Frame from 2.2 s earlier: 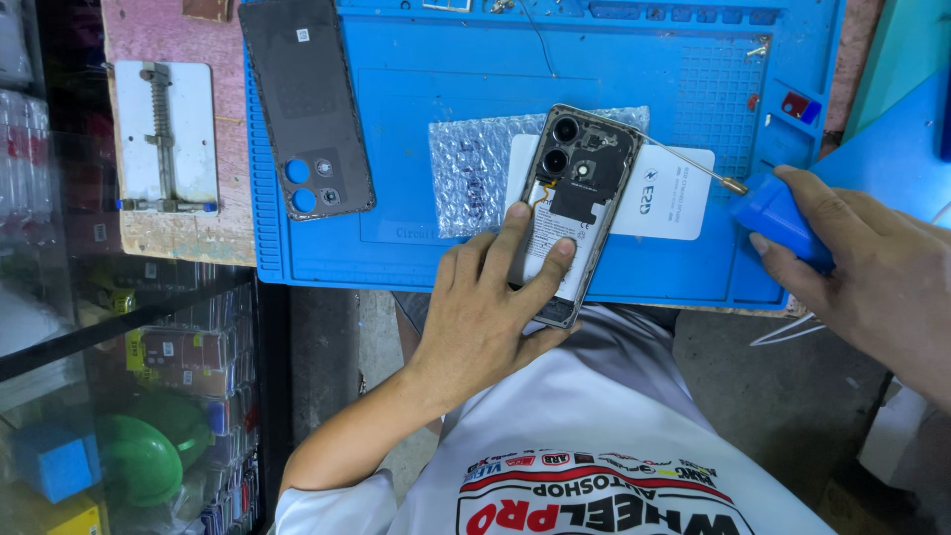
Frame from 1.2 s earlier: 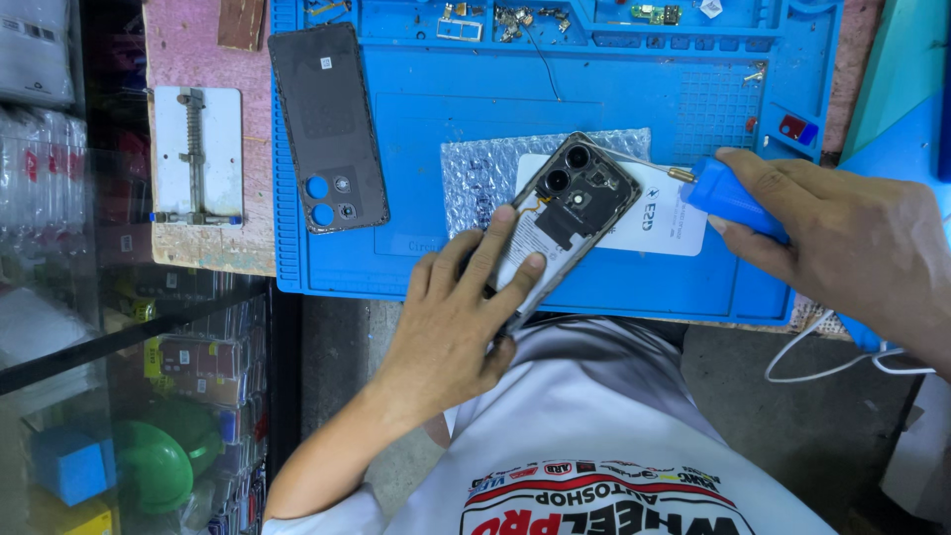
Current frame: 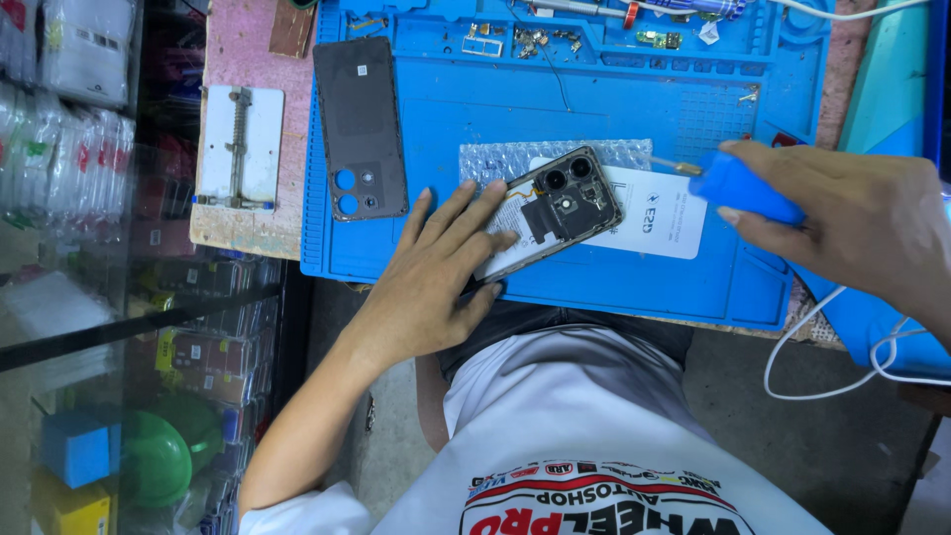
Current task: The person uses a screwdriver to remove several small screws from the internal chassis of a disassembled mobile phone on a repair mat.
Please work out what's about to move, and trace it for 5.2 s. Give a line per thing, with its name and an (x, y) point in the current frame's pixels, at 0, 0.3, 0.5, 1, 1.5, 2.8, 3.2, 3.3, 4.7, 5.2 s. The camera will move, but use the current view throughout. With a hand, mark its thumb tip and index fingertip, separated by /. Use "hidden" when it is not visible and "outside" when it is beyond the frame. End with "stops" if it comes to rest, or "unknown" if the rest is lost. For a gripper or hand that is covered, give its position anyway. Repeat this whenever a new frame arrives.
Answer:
opened smartphone with exposed battery: (529, 214) (518, 211) (518, 210) (518, 210) (518, 210) (518, 210) (559, 214) stops
blue electric screwdriver tool: (736, 186) (733, 237) (718, 314) (702, 351) (740, 269) (719, 252) (703, 224) (697, 220) (729, 225) (735, 223)
left hand: (491, 294)/(512, 237) (523, 280)/(513, 216) (543, 317)/(540, 293) (518, 371)/(505, 366) (493, 296)/(483, 297) (507, 272)/(494, 205) (590, 260)/(570, 180) (595, 262)/(572, 181) (605, 258)/(537, 174) (604, 258)/(536, 174)
right hand: (731, 215)/(733, 148) (727, 268)/(730, 202) (725, 335)/(714, 269) (741, 380)/(709, 314) (747, 296)/(754, 232) (714, 283)/(729, 210) (698, 258)/(714, 188) (695, 254)/(711, 183) (719, 257)/(738, 191) (721, 251)/(738, 185)

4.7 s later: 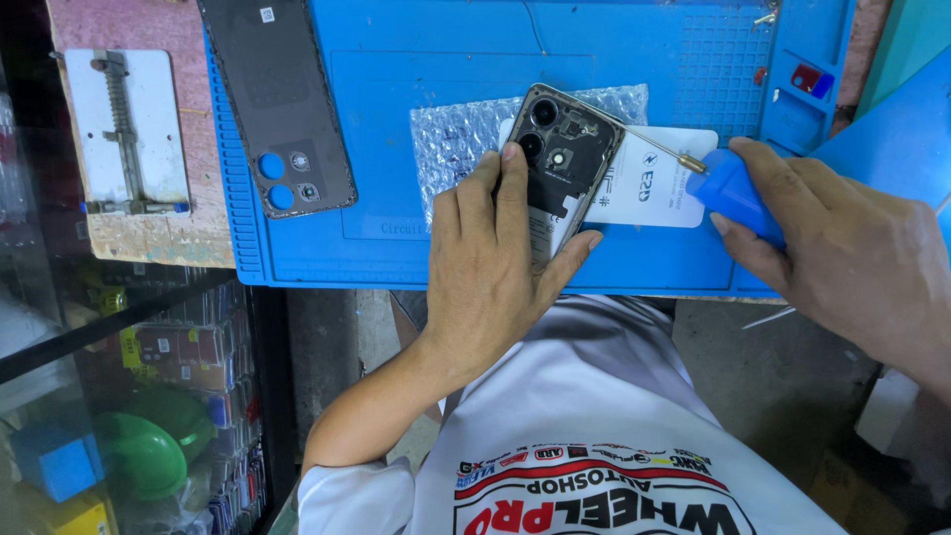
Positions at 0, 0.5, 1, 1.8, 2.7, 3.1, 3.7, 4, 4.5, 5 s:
opened smartphone with exposed battery: (544, 192) (542, 190) (545, 197) (528, 191) (570, 189) (572, 185) (584, 184) (602, 172) (615, 165) (612, 172)
blue electric screwdriver tool: (734, 190) (741, 188) (702, 173) (705, 175) (698, 161) (703, 157) (701, 163) (703, 168) (712, 170) (701, 179)
bubble wrap sleeve: (508, 158) (508, 158) (508, 158) (523, 133) (502, 151) stops
white printed ESD card: (614, 174) (614, 174) (614, 174) (621, 157) (600, 158) stops
left hand: (594, 242)/(508, 149) (593, 242)/(507, 150) (590, 247)/(507, 156) (551, 236)/(473, 121) (561, 300)/(567, 224) (569, 297)/(570, 225) (597, 289)/(589, 221) (648, 262)/(624, 201) (661, 249)/(635, 192) (623, 250)/(613, 181)
right hand: (722, 228)/(745, 149) (724, 220)/(746, 142) (701, 213)/(715, 128) (702, 209)/(719, 128) (690, 199)/(701, 112) (695, 196)/(715, 109) (689, 203)/(713, 114) (692, 205)/(716, 114) (696, 211)/(725, 122) (689, 219)/(707, 131)

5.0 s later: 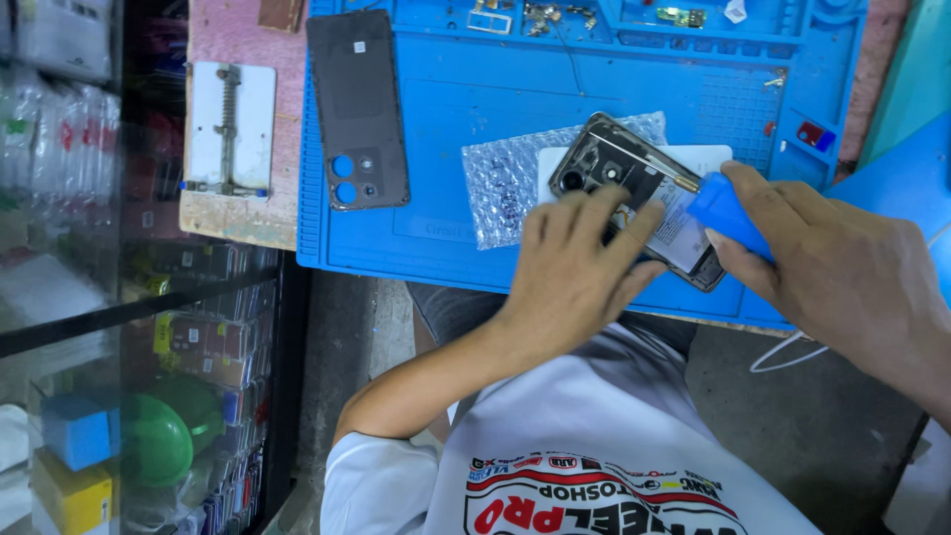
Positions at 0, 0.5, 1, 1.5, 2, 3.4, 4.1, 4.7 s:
opened smartphone with exposed battery: (645, 201) (666, 194) (676, 186) (683, 180) (686, 180) (686, 186) (676, 191) (645, 195)
blue electric screwdriver tool: (727, 213) (734, 214) (728, 221) (725, 224) (729, 223) (743, 204) (772, 216) (752, 291)
left hand: (651, 271)/(646, 206) (615, 240)/(602, 191) (619, 237)/(608, 196) (621, 232)/(613, 192) (622, 233)/(612, 192) (611, 233)/(614, 199) (615, 234)/(607, 198) (600, 280)/(586, 246)
right hand: (714, 248)/(734, 170) (721, 253)/(751, 174) (716, 255)/(743, 182) (716, 255)/(745, 183) (723, 256)/(749, 182) (738, 236)/(758, 161) (754, 247)/(780, 173) (752, 315)/(749, 243)

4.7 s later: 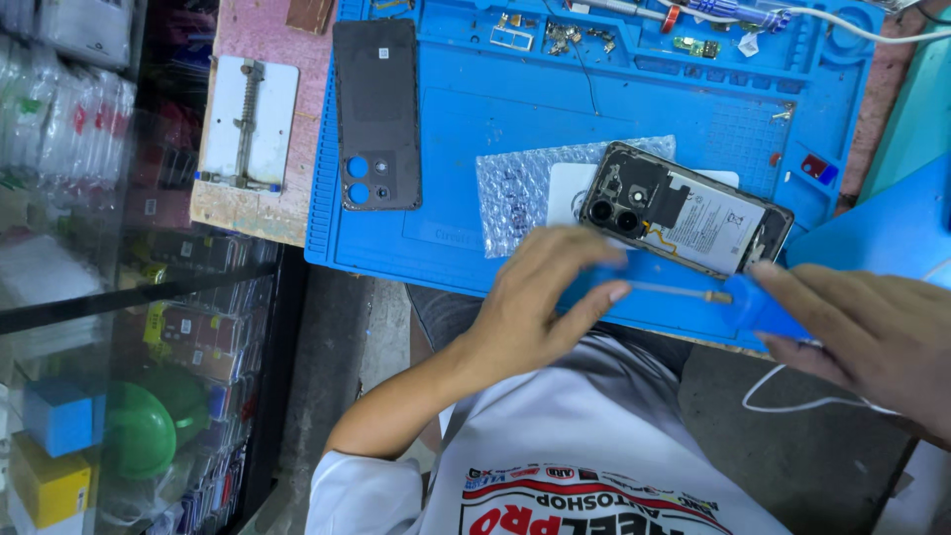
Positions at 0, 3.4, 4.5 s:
blue electric screwdriver tool: (764, 308) (933, 183) outside
left hand: (620, 290)/(608, 255) (300, 289)/(317, 273) (546, 80)/(549, 54)
right hand: (762, 331)/(763, 260) (913, 232)/outside outside

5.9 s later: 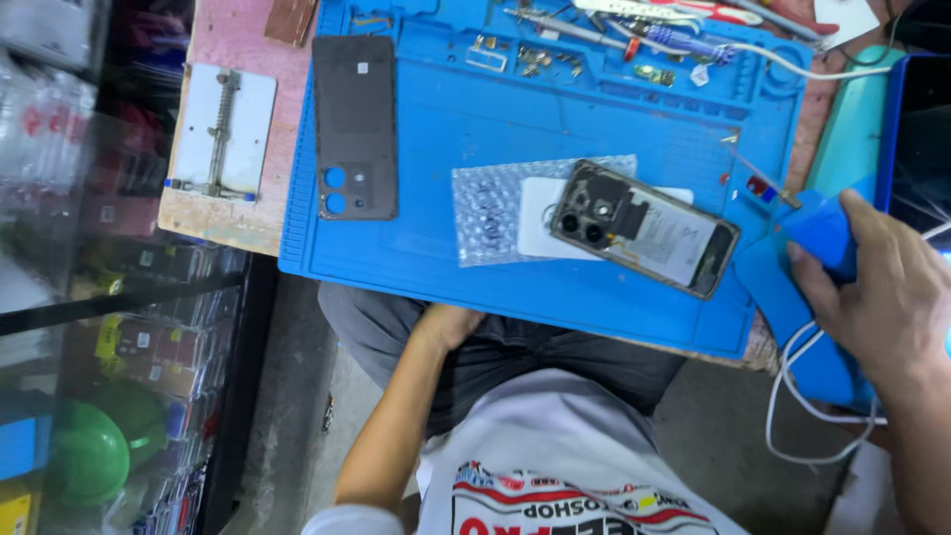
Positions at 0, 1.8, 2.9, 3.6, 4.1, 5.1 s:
opened smartphone with exposed battery: (643, 229) (562, 166) (642, 222) (592, 200) (599, 197) (596, 229)
blue electric screwdriver tool: (820, 232) (675, 152) (764, 258) (727, 217) (708, 228) (728, 245)
left hand: (498, 279)/(510, 268) (530, 212)/(506, 163) (595, 271)/(566, 205) (573, 270)/(515, 208) (581, 273)/(516, 206) (529, 273)/(500, 159)
right hand: (796, 243)/(858, 205) (655, 191)/(661, 142) (757, 285)/(783, 233) (722, 240)/(745, 197) (701, 251)/(721, 208) (723, 270)/(737, 221)

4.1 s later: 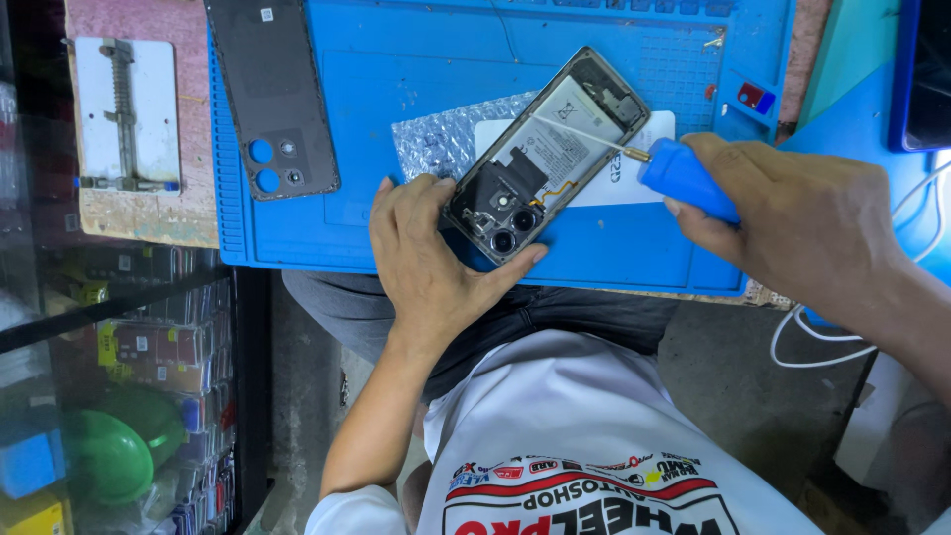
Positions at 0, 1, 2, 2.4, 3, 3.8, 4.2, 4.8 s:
opened smartphone with exposed battery: (545, 156) (545, 197) (538, 192) (534, 198) (540, 200) (540, 204) (539, 180) (539, 180)
blue electric screwdriver tool: (684, 177) (709, 195) (689, 171) (664, 172) (649, 171) (627, 169) (692, 228) (677, 323)
left hand: (539, 248)/(444, 183) (478, 257)/(413, 126) (474, 243)/(425, 113) (471, 247)/(410, 109) (475, 246)/(392, 96) (474, 246)/(390, 95) (453, 255)/(412, 170) (496, 341)/(490, 336)
right hand: (678, 206)/(698, 150) (706, 226)/(718, 163) (688, 203)/(693, 135) (662, 211)/(674, 132) (646, 209)/(659, 135) (636, 211)/(633, 134) (685, 258)/(685, 176) (695, 337)/(687, 288)

